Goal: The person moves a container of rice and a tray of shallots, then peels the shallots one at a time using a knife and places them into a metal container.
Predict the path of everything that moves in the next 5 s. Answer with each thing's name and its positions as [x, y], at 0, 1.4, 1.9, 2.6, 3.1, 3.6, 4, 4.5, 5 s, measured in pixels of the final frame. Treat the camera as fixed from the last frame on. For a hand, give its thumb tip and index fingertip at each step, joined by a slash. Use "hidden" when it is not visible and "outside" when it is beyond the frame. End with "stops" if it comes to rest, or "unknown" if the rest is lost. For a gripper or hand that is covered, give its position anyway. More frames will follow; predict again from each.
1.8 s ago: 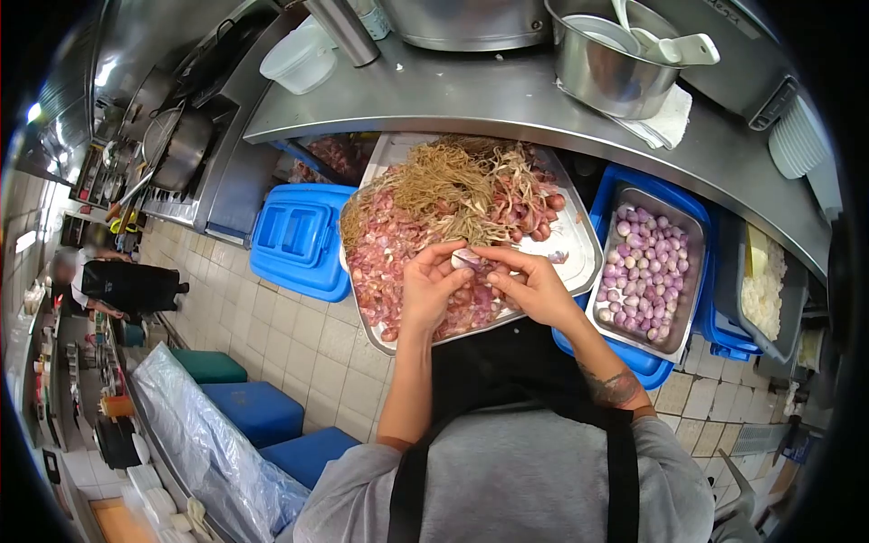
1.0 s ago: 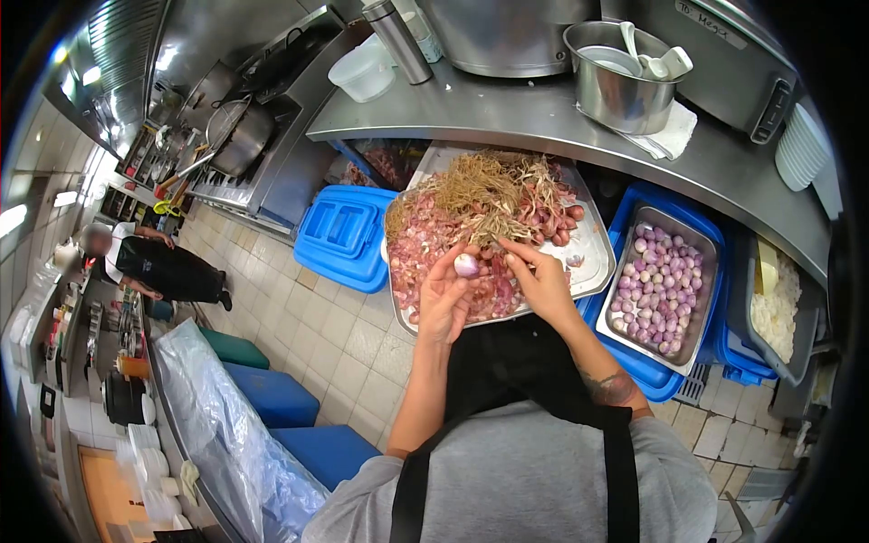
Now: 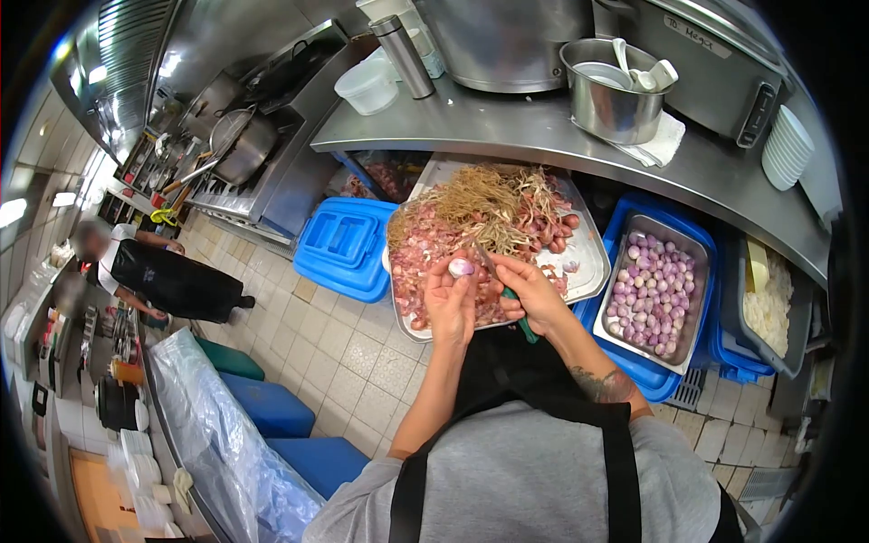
small green-handled knife: [505, 288] [501, 278] [511, 264] [506, 272] [514, 266] [499, 282] [525, 257] [540, 257] [553, 258]
round purple shallot: [460, 269] [476, 265] [475, 265] [478, 265] [482, 268] [479, 274] [509, 274] hidden hidden
left hand: [467, 277]/[451, 257] [484, 278]/[469, 250] [483, 277]/[468, 250] [484, 278]/[470, 252] [487, 281]/[474, 253] [484, 286]/[475, 259] [513, 285]/[507, 256] [564, 301]/[565, 273] [533, 353]/[535, 341]
right hand: [501, 269]/[488, 257] [504, 287]/[495, 261] [512, 278]/[501, 257] [507, 282]/[493, 262] [518, 267]/[503, 253] [508, 289]/[495, 269] [524, 259]/[517, 243] [547, 275]/[545, 255] [554, 265]/[551, 248]

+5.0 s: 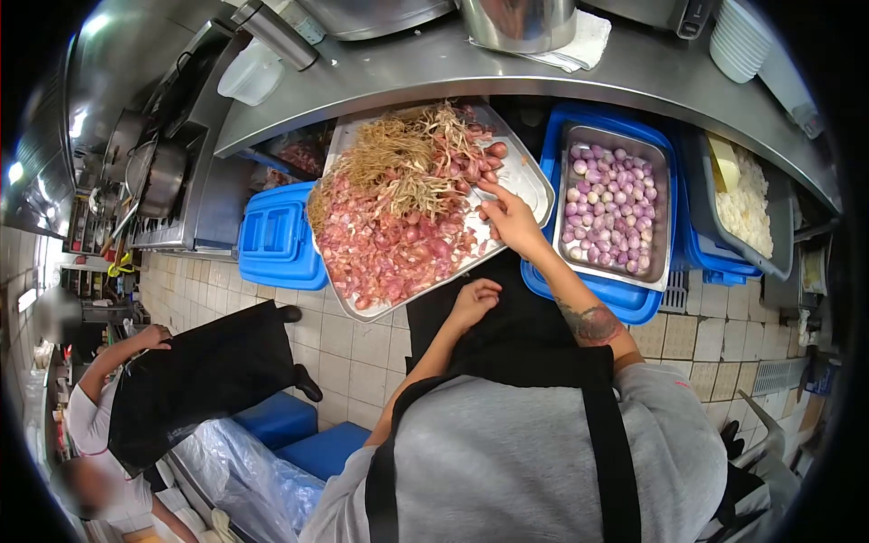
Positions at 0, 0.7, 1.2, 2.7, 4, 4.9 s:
small green-handled knife: [483, 197] [479, 201] [481, 199] [418, 232] [404, 236] [415, 221]
left hand: [493, 300]/[493, 286] [471, 287]/[466, 278] [452, 274]/[446, 254] [408, 245]/[398, 237] [397, 241]/[391, 226] [394, 245]/[384, 219]
right hand: [485, 205]/[479, 187] [480, 210]/[476, 198] [484, 204]/[476, 196] [414, 237]/[409, 232] [407, 244]/[392, 223] [417, 232]/[405, 206]

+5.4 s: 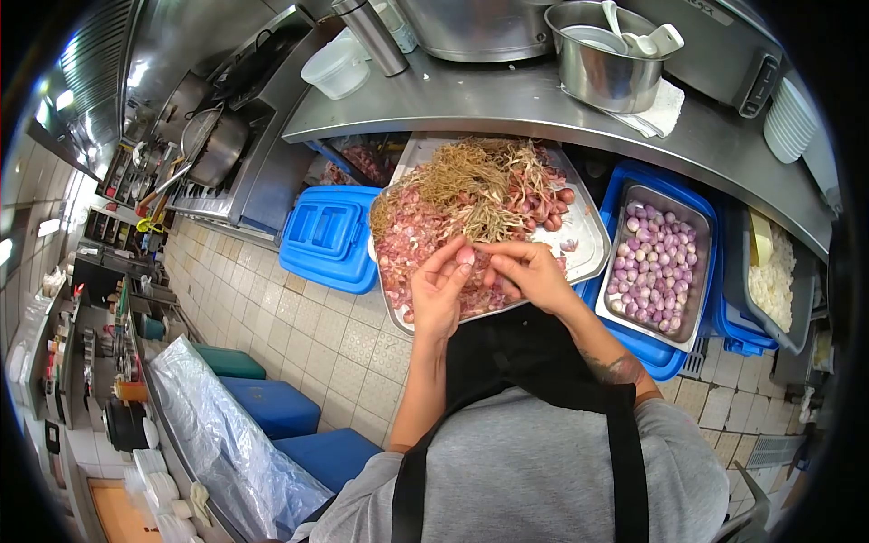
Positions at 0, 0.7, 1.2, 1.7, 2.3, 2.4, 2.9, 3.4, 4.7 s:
small green-handled knife: [489, 255] [477, 268] [492, 246] [472, 264] [476, 261] [478, 260] [484, 260] [482, 254] [477, 266]
small purple shallot: [464, 255] [456, 260] [454, 253] [456, 256] [457, 257] [460, 258] [454, 254] [455, 255] [447, 255]
left hand: [468, 266]/[460, 238] [463, 268]/[455, 243] [457, 265]/[447, 239] [461, 265]/[446, 246] [462, 270]/[449, 245] [463, 273]/[451, 247] [458, 265]/[448, 237] [459, 266]/[448, 240] [445, 259]/[438, 244]
right hand: [495, 259]/[479, 245] [487, 275]/[471, 255] [496, 250]/[485, 232] [479, 274]/[467, 246] [482, 269]/[466, 243] [484, 267]/[468, 245] [485, 271]/[472, 242] [487, 270]/[473, 245] [481, 275]/[468, 246]

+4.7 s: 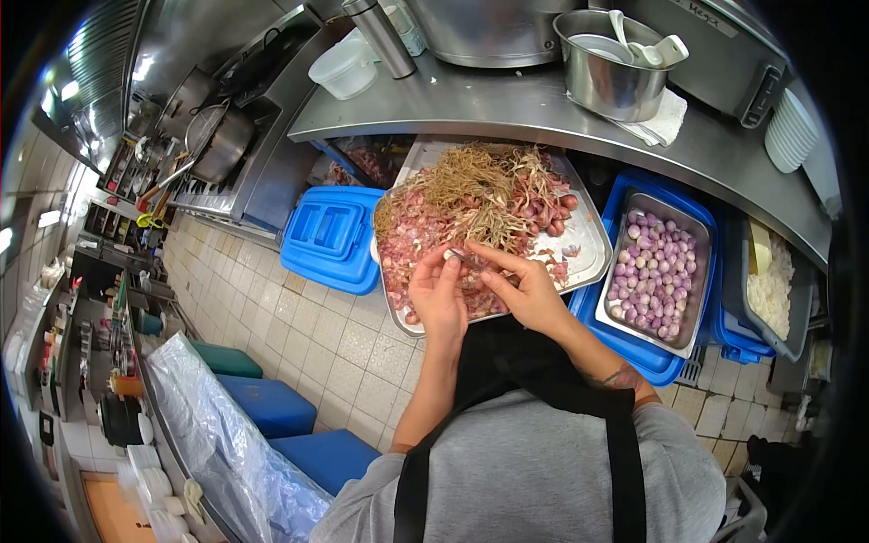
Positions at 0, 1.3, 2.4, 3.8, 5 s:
left hand: [451, 260]/[444, 245] [463, 267]/[455, 238] [469, 271]/[463, 243] [462, 264]/[450, 238] [467, 271]/[452, 245]

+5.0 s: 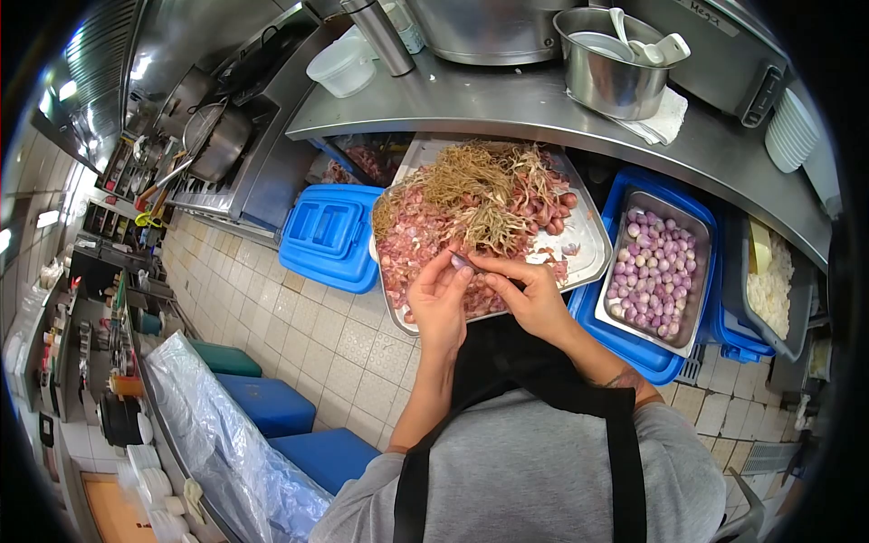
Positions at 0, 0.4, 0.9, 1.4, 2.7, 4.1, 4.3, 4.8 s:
small green-handled knife: [479, 269] [497, 275] [484, 270] [493, 256] [487, 268] [504, 250] [499, 255] [494, 259]
right hand: [491, 277]/[477, 250] [497, 267]/[478, 253] [491, 275]/[476, 252] [497, 266]/[481, 245] [492, 275]/[476, 262] [507, 258]/[500, 237] [506, 265]/[496, 241] [497, 271]/[484, 242]

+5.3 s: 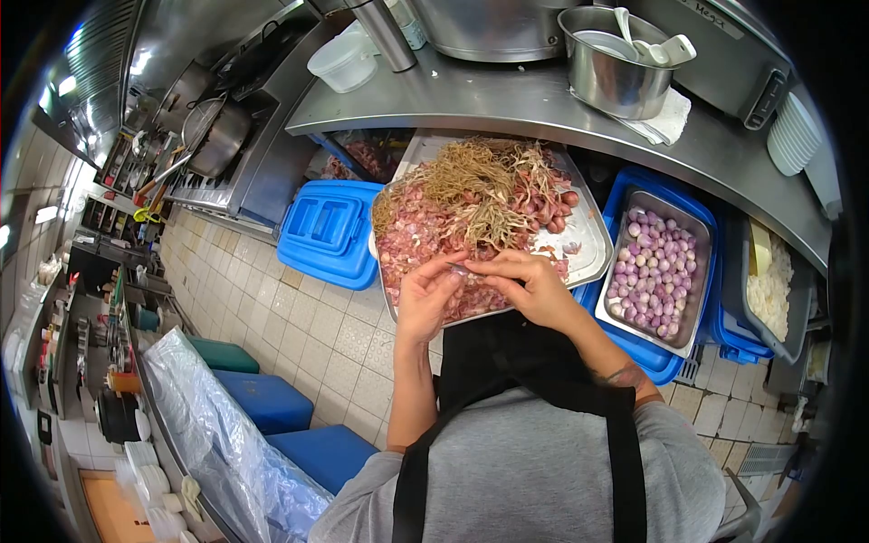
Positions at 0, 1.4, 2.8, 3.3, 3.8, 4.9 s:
small green-handled knife: [475, 274] [489, 267] [573, 251] [577, 251] [556, 247] [574, 265]
small purple shallot: [458, 270] [466, 273] [548, 250] [553, 244] [631, 246] hidden
left hand: [458, 276]/[462, 253] [468, 285]/[466, 254] [549, 260]/[550, 232] [554, 253]/[553, 228] [630, 255]/[634, 236] [542, 213]/[537, 199]
right hand: [492, 282]/[473, 263] [497, 272]/[480, 254] [573, 253]/[560, 234] [578, 258]/[568, 234] [562, 258]/[560, 240] [577, 245]/[564, 240]

